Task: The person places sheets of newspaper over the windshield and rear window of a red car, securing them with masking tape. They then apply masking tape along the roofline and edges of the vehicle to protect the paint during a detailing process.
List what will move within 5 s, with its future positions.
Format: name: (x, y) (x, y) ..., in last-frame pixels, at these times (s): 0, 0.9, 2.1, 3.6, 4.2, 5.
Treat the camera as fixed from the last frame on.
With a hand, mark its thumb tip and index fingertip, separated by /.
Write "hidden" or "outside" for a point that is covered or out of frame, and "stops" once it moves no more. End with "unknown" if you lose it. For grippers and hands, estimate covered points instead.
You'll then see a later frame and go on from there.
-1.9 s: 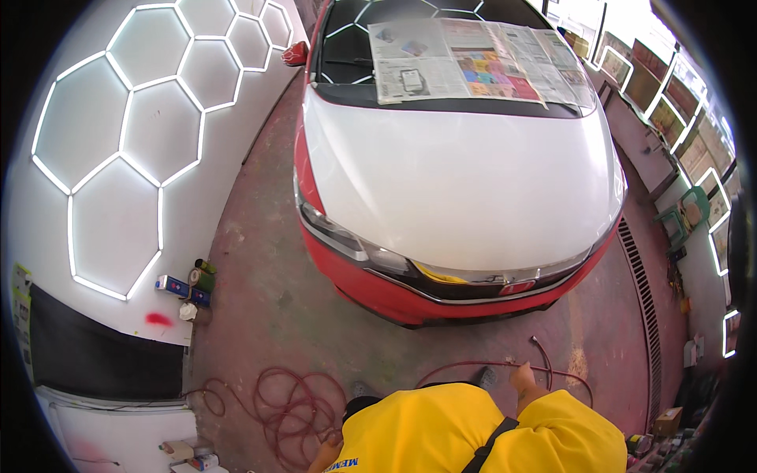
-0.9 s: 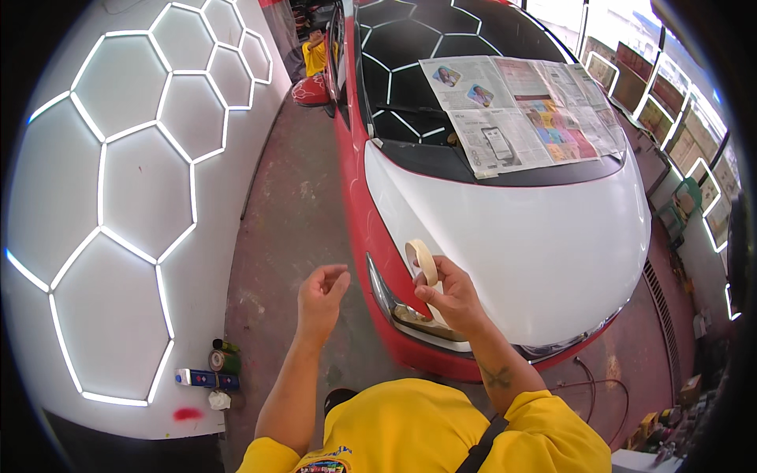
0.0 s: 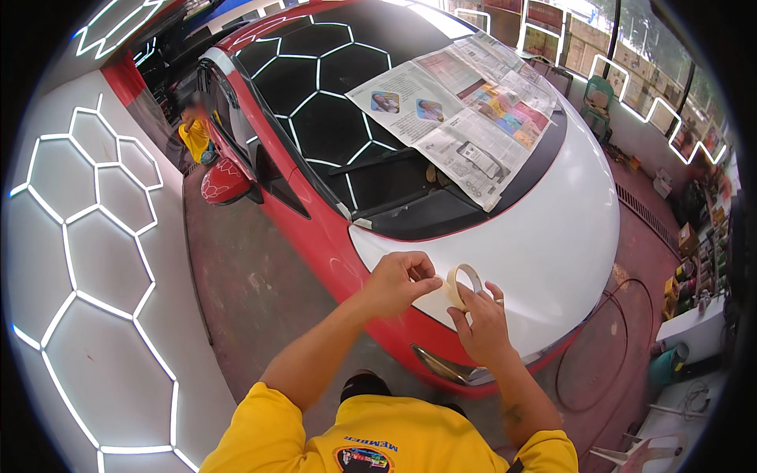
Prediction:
roll of masking tape: (465, 286) (432, 173) hidden (376, 139) (472, 378) (519, 469)
left hand: (439, 280)/(428, 280) (368, 111)/(364, 110) (367, 115)/(362, 115) (392, 180)/(404, 143) (394, 158)/(386, 128) (498, 235)/(478, 203)
right hand: (454, 310)/(457, 283) (416, 148)/(412, 144) (419, 151)/(406, 149) (352, 148)/(343, 130) (470, 376)/(488, 367) (514, 471)/(533, 463)

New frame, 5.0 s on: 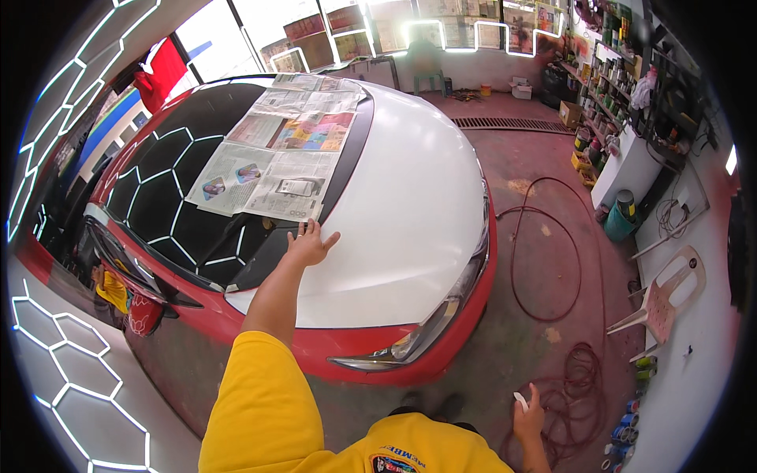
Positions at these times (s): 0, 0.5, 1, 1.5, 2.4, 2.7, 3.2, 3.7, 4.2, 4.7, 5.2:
roll of masking tape: (522, 402) (550, 381) (571, 363) (584, 356) (603, 345) (607, 278) (595, 189) (546, 110) (496, 56) (482, 26) (477, 23)
left hand: (338, 235)/(314, 221) outside unknown
right hand: (518, 406)/(532, 388) (516, 432)/(534, 418) (568, 366)/(577, 348) (584, 386)/(584, 377) (600, 334)/(598, 337) (601, 284)/(600, 287) (588, 182)/(588, 185) (574, 163)/(575, 164) (500, 59)/(500, 60) (500, 21)/(495, 23) (488, 17)/(487, 20)

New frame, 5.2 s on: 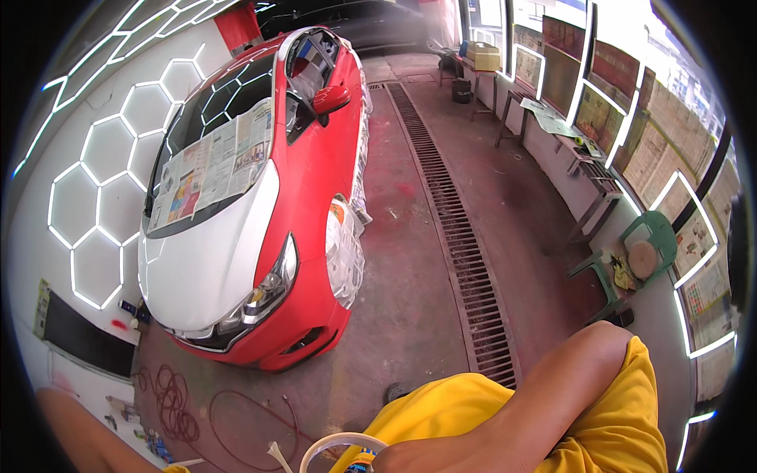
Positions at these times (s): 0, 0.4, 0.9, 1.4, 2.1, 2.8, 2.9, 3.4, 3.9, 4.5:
roll of masking tape: (343, 454) (478, 464) (573, 416) (618, 325) (574, 182) (565, 219) (567, 202) (563, 141) (570, 126) (578, 112)
left hand: outside outside outside (604, 448)/(602, 435) (571, 210)/(555, 225) (454, 237)/(448, 239) (449, 251)/(444, 255) (468, 167)/(465, 169) (533, 128)/(533, 133) (537, 137)/(534, 139)
right hand: outside outside (615, 467)/(601, 453) (628, 376)/(616, 368) (590, 193)/(568, 201) (553, 217)/(553, 220) (552, 199)/(554, 201) (550, 145)/(552, 140) (555, 127)/(559, 128) (576, 110)/(574, 113)

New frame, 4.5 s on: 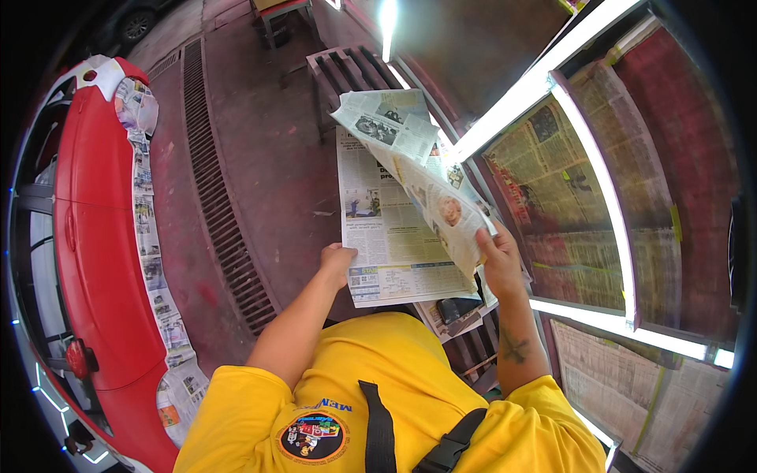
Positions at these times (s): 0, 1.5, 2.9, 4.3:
roll of masking tape: (490, 227) hidden hidden (162, 427)
large newspaper sheet with yellow stripe: (408, 225) outside (132, 467) outside
left hand: (355, 247)/(352, 244) (295, 316)/(225, 296) (156, 462)/(154, 460) outside

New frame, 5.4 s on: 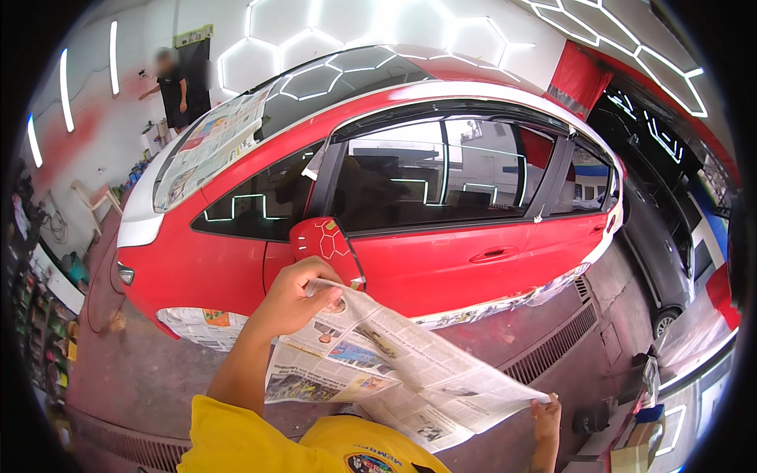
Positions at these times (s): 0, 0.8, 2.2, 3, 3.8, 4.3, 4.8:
roll of masking tape: (543, 402) (571, 199) (553, 161) (556, 175) (556, 173) (496, 189) (548, 187)
large newspaper sheet with yellow stripe: (396, 367) (489, 248) (472, 202) (477, 200) (470, 208) (472, 209) (461, 208)
left hand: (340, 291)/(338, 286) (389, 197)/(383, 198) (348, 171)/(357, 159) (368, 175)/(375, 155) (464, 191)/(465, 162) (461, 188)/(464, 160) (451, 191)/(448, 161)
right hand: (532, 402)/(536, 400) (553, 211)/(553, 204) (538, 174)/(533, 164) (539, 176)/(534, 166) (542, 177)/(537, 168) (467, 186)/(477, 161) (524, 177)/(533, 162)

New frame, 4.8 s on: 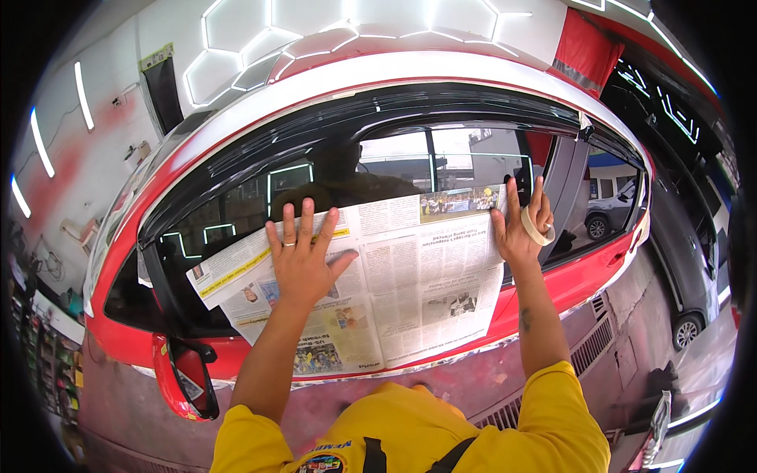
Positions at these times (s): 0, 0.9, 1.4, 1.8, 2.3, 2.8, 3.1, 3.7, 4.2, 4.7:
roll of masking tape: (537, 227) (537, 237) (291, 440) (131, 469) (67, 385) (43, 333) (42, 310) (48, 297) (63, 292) (79, 262)
large newspaper sheet with yellow stripe: (364, 284) (374, 337) (300, 464) outside (103, 466) (55, 386) (43, 357) (40, 336) (52, 322) (63, 282)
left hand: (352, 254)/(333, 211) (332, 351)/(273, 315) (307, 469)/(301, 465) outside (107, 470)/(95, 465) unknown
right hand: (495, 209)/(512, 181) (495, 278)/(498, 274) outside outside (78, 409)/(78, 401) (44, 347)/(43, 341) (41, 323)/(41, 322) (44, 311)/(47, 311) (59, 303)/(61, 305) (73, 267)/(74, 270)

